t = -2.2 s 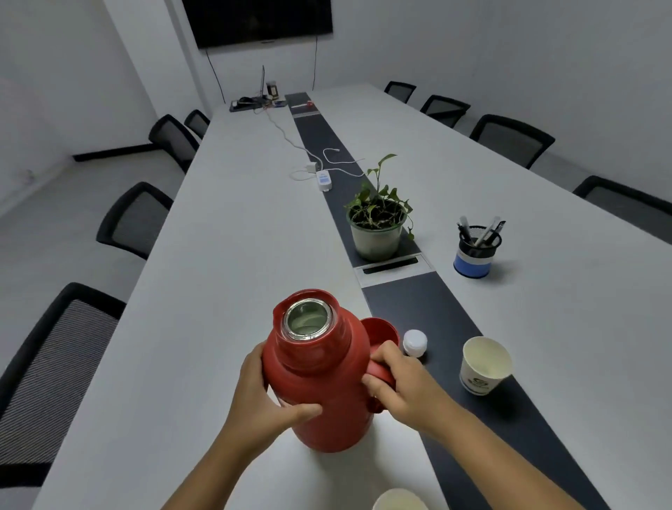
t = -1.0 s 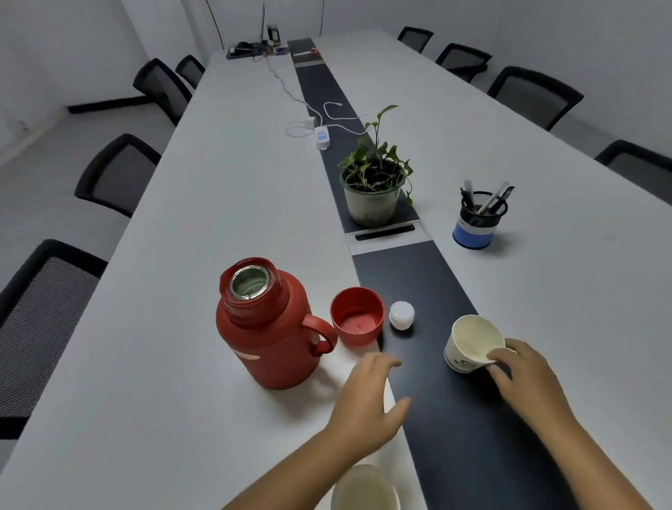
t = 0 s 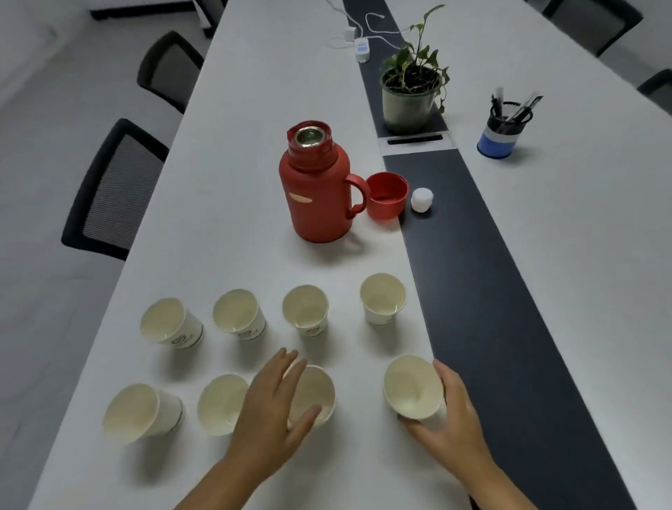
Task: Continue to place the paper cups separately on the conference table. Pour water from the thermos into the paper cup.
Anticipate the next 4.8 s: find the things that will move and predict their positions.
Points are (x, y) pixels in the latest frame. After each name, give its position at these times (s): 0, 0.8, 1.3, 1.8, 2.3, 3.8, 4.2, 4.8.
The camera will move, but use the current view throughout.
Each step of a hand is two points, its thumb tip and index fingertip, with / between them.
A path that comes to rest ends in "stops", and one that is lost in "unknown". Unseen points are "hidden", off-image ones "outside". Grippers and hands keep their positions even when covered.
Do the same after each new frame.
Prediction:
red thermos: (317, 186) (317, 186) (317, 186) (317, 186) (315, 190) outside outside outside
white paper cup with logo: (413, 389) (393, 397) (397, 408) hidden hidden hidden (397, 404) (397, 404)
left hand: (322, 387)/(307, 359) (319, 404)/(299, 389) (320, 405)/(300, 392) (291, 247)/(264, 214) (309, 210)/(298, 166) outside/(408, 449) outside outside
right hand: (397, 419)/(423, 358) (393, 435)/(407, 429) (394, 441)/(396, 415) (373, 238)/(371, 220) (353, 194)/(349, 188) outside outside outside

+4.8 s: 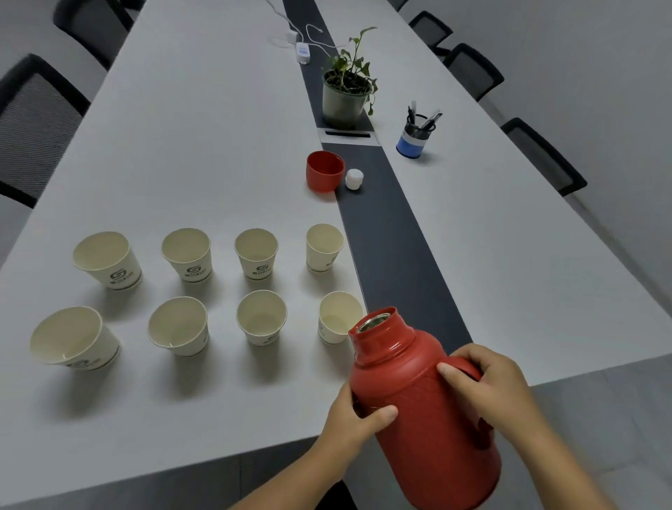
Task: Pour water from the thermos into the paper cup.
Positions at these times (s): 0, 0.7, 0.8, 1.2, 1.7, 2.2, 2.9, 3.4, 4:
red thermos: (423, 413) (430, 400) (431, 399) (431, 392) (431, 384) (434, 385) (432, 391) (430, 381) (460, 234)
left hand: (402, 415)/(382, 377) (403, 396)/(383, 367) (403, 394)/(384, 368) (398, 383)/(381, 365) (397, 376)/(383, 362) (399, 379)/(386, 366) (405, 386)/(383, 362) (429, 398)/(394, 333) (471, 253)/(447, 194)
right hand: (434, 368)/(443, 374) (425, 342)/(435, 347) (425, 339)/(435, 343) (417, 327)/(427, 331) (414, 319)/(424, 324) (416, 320)/(426, 323) (425, 330)/(436, 336) (469, 342)/(482, 369) (504, 248)/(521, 245)

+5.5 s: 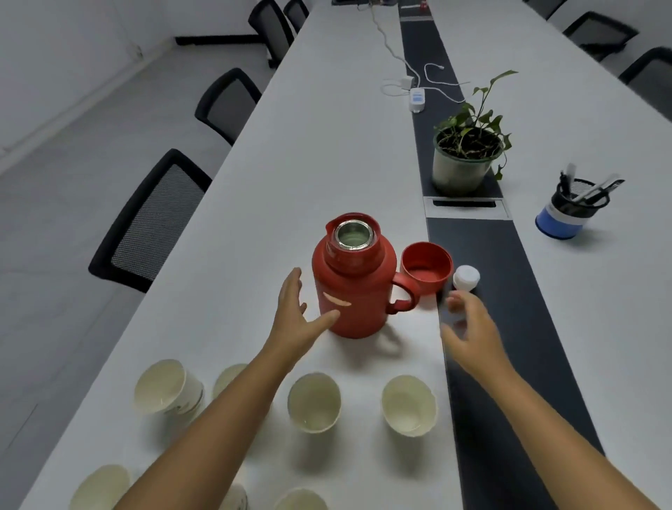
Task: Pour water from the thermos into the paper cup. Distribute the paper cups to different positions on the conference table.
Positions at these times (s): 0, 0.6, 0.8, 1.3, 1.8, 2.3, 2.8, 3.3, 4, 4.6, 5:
white paper cup with logo: (301, 499) (301, 499) outside outside outside outside hidden outside outside outside outside
left hand: (343, 313)/(304, 266) outside outside/(287, 496) outside outside unknown
right hand: (439, 324)/(442, 296) outside outside outside unknown

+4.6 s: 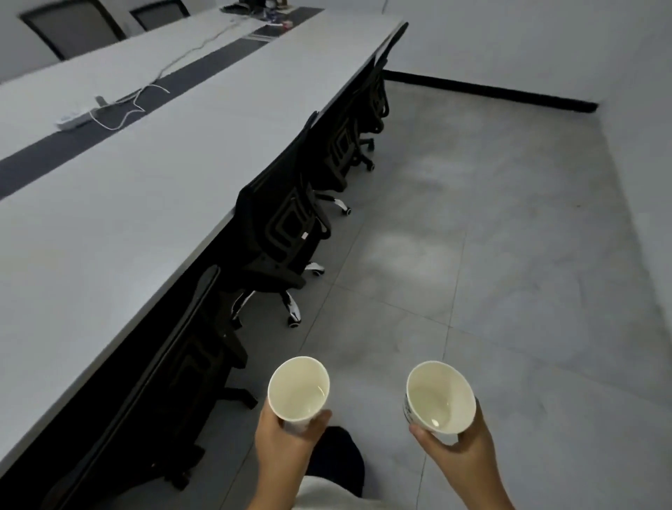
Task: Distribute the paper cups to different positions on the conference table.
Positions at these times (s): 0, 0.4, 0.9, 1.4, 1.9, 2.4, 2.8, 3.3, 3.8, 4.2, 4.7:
white paper cup with logo: (439, 400) (332, 245) (188, 174) (77, 177) (40, 206) (41, 207) (109, 152) (142, 131) (151, 130) (154, 131) (137, 118)
white paper cup with logo: (298, 391) (248, 271) (126, 236) outside outside outside stops
left hand: (330, 415)/(294, 388) (281, 281)/(248, 264) (164, 237)/(123, 231) (13, 285)/outside outside outside (84, 230)/(60, 229) (118, 214)/(95, 214) (120, 211)/(98, 216) (119, 208)/(98, 214) (108, 223)/(83, 211)
right hand: (407, 438)/(436, 388) (323, 289)/(336, 245) (200, 221)/(191, 183) (104, 225)/(85, 190) (73, 243)/(57, 211) (74, 244)/(63, 212) (122, 181)/(123, 156) (145, 152)/(154, 136) (153, 151)/(165, 137) (158, 155)/(167, 139) (133, 194)/(133, 181)

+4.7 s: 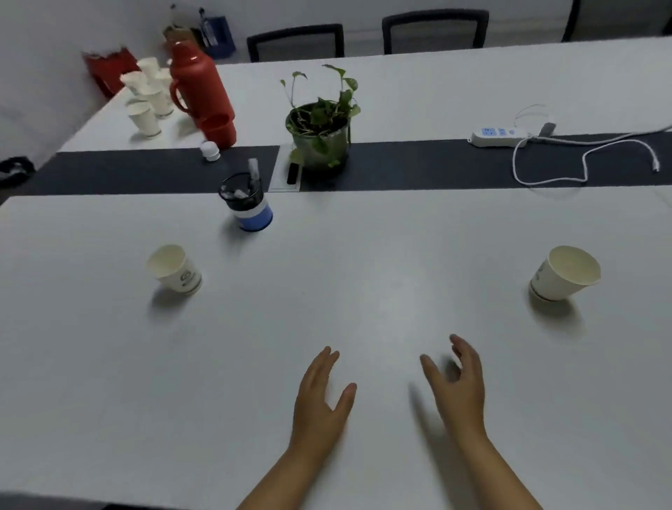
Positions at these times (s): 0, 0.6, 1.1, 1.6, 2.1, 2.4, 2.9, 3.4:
left hand: (352, 380)/(344, 349) outside outside outside outside outside outside (41, 108)/(54, 100)
right hand: (422, 357)/(447, 332) outside outside outside outside outside outside (46, 118)/(53, 113)

